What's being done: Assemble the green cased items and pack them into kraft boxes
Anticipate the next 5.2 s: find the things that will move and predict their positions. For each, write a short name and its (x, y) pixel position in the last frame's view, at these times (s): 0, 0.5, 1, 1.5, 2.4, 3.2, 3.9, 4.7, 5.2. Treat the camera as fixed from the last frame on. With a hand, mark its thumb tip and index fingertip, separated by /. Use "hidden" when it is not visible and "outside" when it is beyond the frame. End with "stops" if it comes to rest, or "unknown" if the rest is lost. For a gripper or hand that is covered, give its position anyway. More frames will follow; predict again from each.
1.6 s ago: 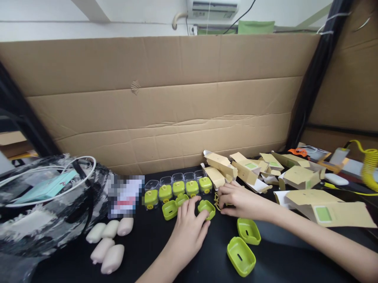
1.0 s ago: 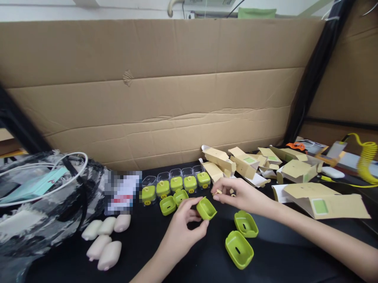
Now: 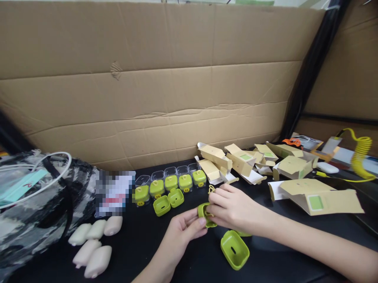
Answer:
small green slotted cap: (206, 215) (203, 211) (205, 209) (208, 212) (206, 220) (212, 219) (209, 235) (197, 223) (197, 232)
pinkish-white rounded insert: (113, 226) (113, 226) (113, 226) (113, 226) (113, 226) (113, 226) (113, 226) (146, 197) (200, 219)
yellow plastic loop clip: (210, 200) (209, 204) (207, 208) (207, 212) hidden hidden hidden hidden hidden
left hand: (209, 218)/(212, 206) (205, 213)/(207, 201) (204, 214)/(203, 200) (206, 219)/(205, 201) (210, 221)/(211, 205) (213, 230)/(211, 205) (211, 230)/(214, 216) (198, 219)/(205, 214) (196, 215)/(204, 222)
right hand: (208, 213)/(211, 212) (207, 217)/(203, 209) (205, 216)/(205, 198) (206, 222)/(208, 202) (210, 219)/(206, 216) (214, 215)/(212, 212) (175, 191)/(169, 190) (145, 212)/(135, 197) (201, 236)/(191, 213)

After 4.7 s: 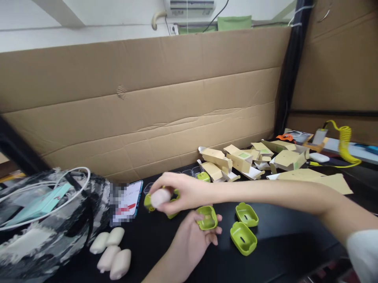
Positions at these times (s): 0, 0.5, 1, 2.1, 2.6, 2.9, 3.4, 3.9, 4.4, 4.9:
small green slotted cap: (207, 218) (208, 224) (209, 226) (214, 233) (213, 231) (213, 226) (224, 190) (218, 184) (213, 190) (184, 169)
small green slotted cap: (185, 200) (185, 200) (185, 200) (185, 200) (185, 200) (185, 200) (185, 194) (216, 226) (206, 212) (199, 206)
pinkish-white rounded insert: (160, 197) (209, 212) (212, 216) (219, 228) (217, 225) (214, 222) (223, 190) (213, 192) hidden hidden
yellow plastic loop clip: hidden hidden hidden hidden hidden hidden hidden (225, 178) (219, 182) (185, 165)
left hand: (207, 214)/(213, 209) (205, 210)/(213, 215) (207, 213)/(218, 217) (211, 224)/(216, 224) (209, 224)/(214, 222) (206, 218)/(211, 217) (197, 209)/(200, 202) (211, 234)/(214, 231) (210, 221)/(210, 211) (202, 215)/(202, 199)
right hand: (161, 210)/(151, 198) (211, 226)/(200, 208) (213, 231)/(200, 212) (223, 235)/(211, 228) (221, 235)/(209, 228) (214, 232)/(200, 222) (222, 206)/(217, 184) (219, 197)/(212, 177) (215, 200)/(209, 181) (182, 170)/(181, 167)

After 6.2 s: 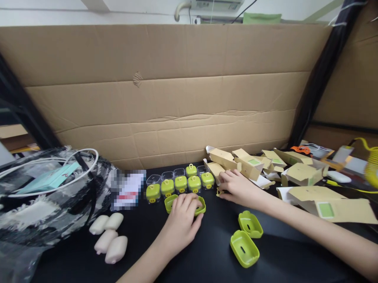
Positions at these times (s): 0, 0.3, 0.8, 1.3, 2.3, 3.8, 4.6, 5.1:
small green slotted cap: (199, 206) (195, 203) (206, 205) (210, 205) (213, 213) (217, 211) (221, 234) (205, 206)
pinkish-white rounded insert: (116, 249) (116, 249) (116, 249) (116, 249) (116, 249) (116, 249) (117, 257) (200, 179)
left hand: (199, 214)/(202, 209) (193, 210)/(192, 197) (211, 220)/(203, 198) (204, 203)/(206, 193) (216, 212)/(218, 209) (219, 223)/(217, 202) (203, 245)/(208, 249) (203, 202)/(207, 200)
right hand: (222, 197)/(222, 194) (224, 194)/(225, 196) (267, 253)/(254, 252) (254, 256)/(246, 252) (216, 214)/(217, 219) (217, 207)/(216, 205) (116, 248)/(103, 256) (198, 192)/(193, 172)

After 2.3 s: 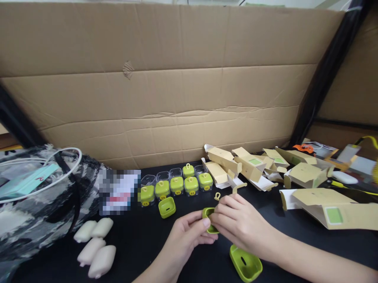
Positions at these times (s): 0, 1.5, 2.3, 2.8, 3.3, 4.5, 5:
small green slotted cap: (210, 220) (214, 219) (219, 241) (201, 213) (200, 225) (210, 243) (205, 239)
pinkish-white rounded insert: (102, 261) (102, 261) (101, 270) (195, 183) (208, 218) (211, 236) (212, 233)
left hand: (214, 219)/(216, 214) (217, 234)/(214, 207) (199, 255)/(204, 259) (199, 207)/(203, 206) (198, 210)/(207, 211) (204, 228)/(208, 233) (206, 232)/(208, 231)
right hand: (214, 222)/(214, 226) (215, 213)/(213, 211) (99, 262)/(84, 271) (192, 199)/(187, 175) (210, 229)/(196, 211) (208, 245)/(200, 234) (213, 248)/(204, 236)

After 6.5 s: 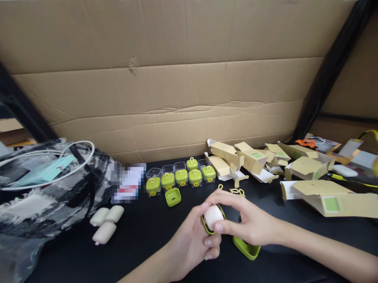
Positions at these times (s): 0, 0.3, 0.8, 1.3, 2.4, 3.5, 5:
small green slotted cap: (210, 223) (224, 203) (208, 152) (202, 159) (203, 163) stops
small green slotted cap: (173, 197) (173, 197) (183, 197) hidden (186, 198) (198, 194) (214, 212)
pinkish-white rounded insert: (213, 217) (222, 197) (203, 155) hidden hidden hidden hidden
yellow plastic loop clip: hidden hidden (215, 149) (203, 155) (203, 159) stops
left hand: (208, 202)/(218, 217) (205, 199)/(211, 203) (182, 198)/(186, 201) (185, 200)/(190, 203) (183, 199)/(186, 199) (205, 206)/(199, 186) (218, 206)/(223, 206)
right hand: (214, 229)/(204, 210) (220, 215)/(214, 189) (207, 161)/(203, 144) (199, 161)/(197, 158) (195, 158)/(194, 155) (221, 187)/(217, 189) (217, 213)/(221, 218)

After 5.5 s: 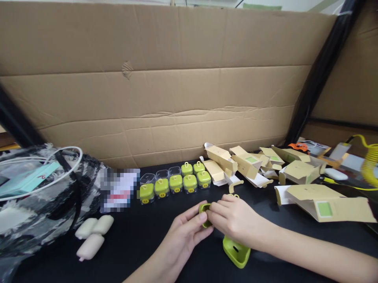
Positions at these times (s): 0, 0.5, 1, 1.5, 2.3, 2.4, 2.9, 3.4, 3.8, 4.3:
small green slotted cap: (205, 215) (208, 210) (213, 216) (210, 235) (200, 209) (195, 215) (196, 223) (198, 229) (198, 230) (200, 225)
pinkish-white rounded insert: (90, 247) (90, 247) (90, 247) (90, 247) (174, 195) (197, 204) (202, 216) (208, 226) (207, 226) (207, 215)
left hand: (208, 214)/(211, 203) (208, 216)/(208, 197) (213, 223)/(213, 203) (211, 223)/(212, 221) (191, 204)/(200, 205) (192, 203)/(201, 203) (198, 208)/(210, 213) (201, 217)/(208, 223) (198, 214)/(212, 219) (198, 210)/(208, 221)
right hand: (208, 216)/(215, 223) (211, 212)/(209, 205) (217, 215)/(215, 210) (161, 215)/(153, 208) (171, 218)/(170, 192) (196, 217)/(193, 198) (205, 230)/(195, 211) (201, 246)/(193, 218) (203, 248)/(194, 219) (202, 224)/(198, 210)

